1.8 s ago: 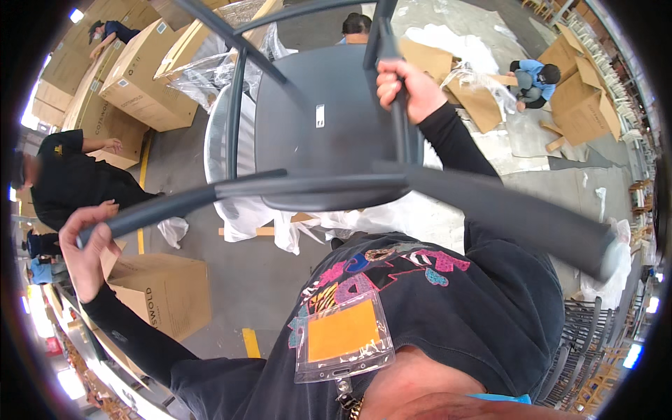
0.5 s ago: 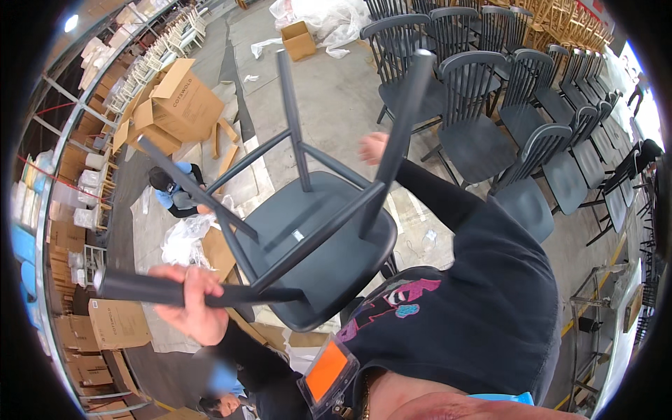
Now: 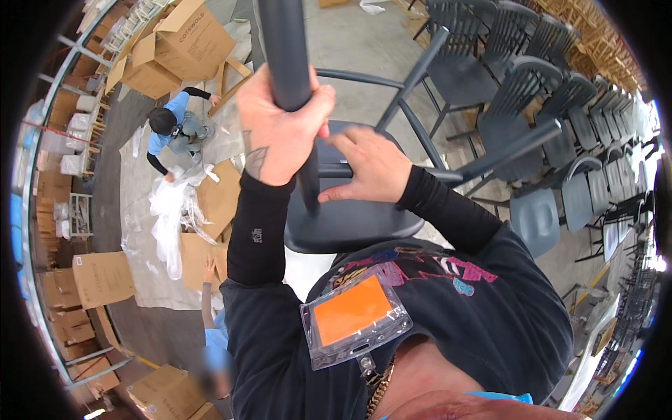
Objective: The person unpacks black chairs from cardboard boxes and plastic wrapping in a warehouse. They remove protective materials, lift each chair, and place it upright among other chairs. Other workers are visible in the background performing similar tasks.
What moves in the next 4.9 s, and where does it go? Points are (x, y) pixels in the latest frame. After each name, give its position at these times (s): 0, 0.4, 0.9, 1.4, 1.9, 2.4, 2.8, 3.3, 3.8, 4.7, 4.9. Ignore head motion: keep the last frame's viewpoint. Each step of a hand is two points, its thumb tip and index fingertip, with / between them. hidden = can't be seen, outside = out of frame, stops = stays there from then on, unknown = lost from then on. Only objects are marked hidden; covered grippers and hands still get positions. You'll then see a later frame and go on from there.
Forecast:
black spindle-back chair: (352, 194) (266, 142) (246, 62) outside outside outside outside outside (404, 13) stops
left hand: (321, 88)/(308, 89) (266, 31)/(255, 14) (290, 180)/(294, 194) (275, 99)/(292, 109) (248, 61)/(258, 62) outside outside outside outside outside outside
right hand: (324, 196)/(329, 138) (262, 98)/(272, 88) outside outside outside outside (386, 6)/(379, 5) (392, 30)/(390, 28) (404, 52)/(403, 50) (394, 45)/(391, 51) (387, 45)/(385, 51)

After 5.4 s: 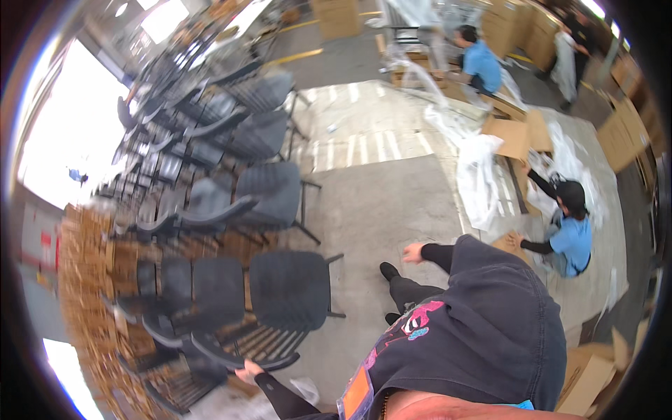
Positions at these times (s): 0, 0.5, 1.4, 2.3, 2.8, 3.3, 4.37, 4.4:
black spindle-back chair: (281, 299) (269, 266) stops
black spindle-back chair: hidden (421, 16) (421, 16) (421, 16) (415, 13) (410, 6) (414, 23) (414, 22)
white foam wrapping sheet: hidden outside outside outside outside outside (442, 23) (442, 23)
left hand: (240, 353)/(231, 355) (289, 266)/(282, 268) (323, 97)/(319, 100) (385, 8)/(386, 6) outside outside outside outside
right hand: (406, 261)/(406, 253) (498, 235)/(501, 235) (460, 114)/(463, 119) (413, 5)/(414, 13) outside outside (425, 31)/(424, 40) (424, 30)/(422, 38)

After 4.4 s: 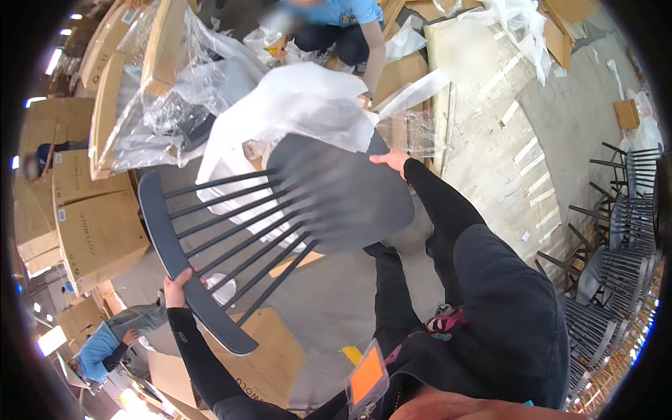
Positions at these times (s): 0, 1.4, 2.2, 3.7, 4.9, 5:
black spindle-back chair: (313, 202) (492, 265) (515, 282) (642, 143) hidden hidden
right hand: (372, 154)/(378, 157) (574, 307)/(569, 283) (581, 319)/(586, 296) (654, 206)/(649, 203) unknown

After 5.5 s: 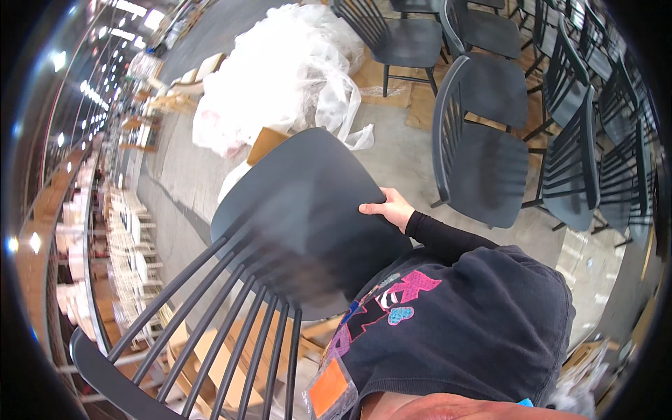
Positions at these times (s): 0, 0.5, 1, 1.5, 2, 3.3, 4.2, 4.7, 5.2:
black spindle-back chair: (289, 241) (276, 102) (293, 47) (301, 45) (334, 87) (363, 101) (497, 160) stops
left hand: outside (125, 188)/(124, 174) (159, 78)/(160, 72) (175, 55)/(179, 44) (256, 63)/(259, 59) (304, 77)/(306, 72) (115, 163)/(101, 167) (139, 334)/(113, 351) unknown
right hand: (363, 208)/(362, 198) (352, 124)/(358, 121) (369, 83)/(375, 84) (364, 91)/(369, 94) (393, 118)/(399, 123) (373, 148)/(381, 147) (307, 280)/(312, 281) (365, 349)/(370, 347) (413, 375)/(412, 375)

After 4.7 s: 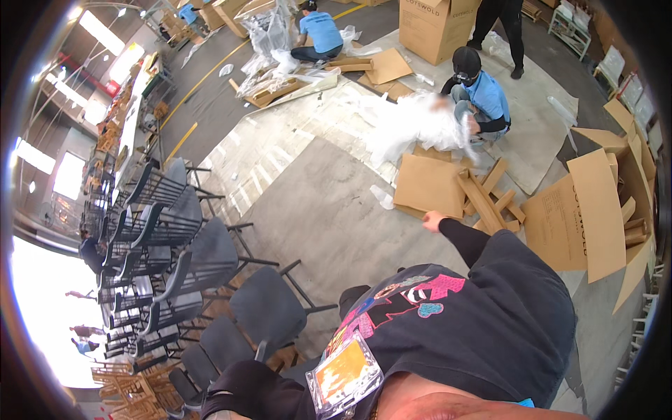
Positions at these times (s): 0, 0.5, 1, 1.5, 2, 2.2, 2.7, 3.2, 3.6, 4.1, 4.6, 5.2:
long cardboard strip: (235, 86) (235, 86) (235, 86) (235, 86) (235, 86) (235, 86) (235, 86) (235, 86) (238, 87) (241, 92) (330, 99) (373, 101)
plastic-wrapped cardboard piece: hidden (250, 85) (250, 85) (250, 85) (250, 85) (250, 85) (250, 85) (250, 85) (255, 89) (281, 103) (344, 85) (368, 75)
right hand: (425, 223)/(424, 220) (387, 173)/(390, 171) (371, 180)/(377, 183) (275, 76)/(278, 76) (298, 90)/(301, 93) (286, 95)/(288, 98) (243, 66)/(245, 67) (235, 87)/(244, 84) (244, 94)/(253, 89) (264, 102)/(273, 99) (318, 64)/(328, 60) (221, 126)/(225, 133)

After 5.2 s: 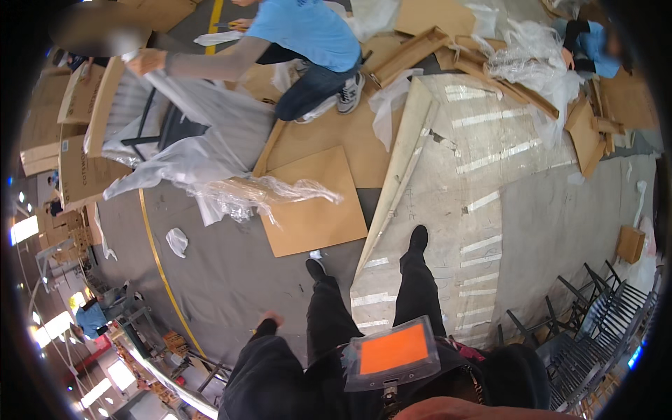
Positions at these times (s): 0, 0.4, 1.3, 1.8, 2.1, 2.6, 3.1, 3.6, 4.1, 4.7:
flat cardboard sheet: (313, 205) (313, 205) (305, 204) (404, 188) (580, 118) (606, 97) (606, 97) (606, 97) hidden hidden
left hand: (288, 316)/(282, 314) (283, 295)/(279, 289) (326, 310)/(313, 298) (331, 303)/(321, 293) (314, 292)/(302, 281) (321, 296)/(302, 277) (294, 266)/(280, 248) (218, 225)/(217, 225) (132, 207)/(134, 205) (113, 117)/(101, 108)
right hand: (433, 336)/(441, 329) (409, 252)/(416, 244) (338, 215)/(340, 213) (495, 234)/(494, 227) (563, 162)/(559, 165) (501, 237)/(499, 236) (491, 227)/(489, 226) (391, 105)/(395, 103) (263, 105)/(267, 102) (227, 162)/(242, 152)

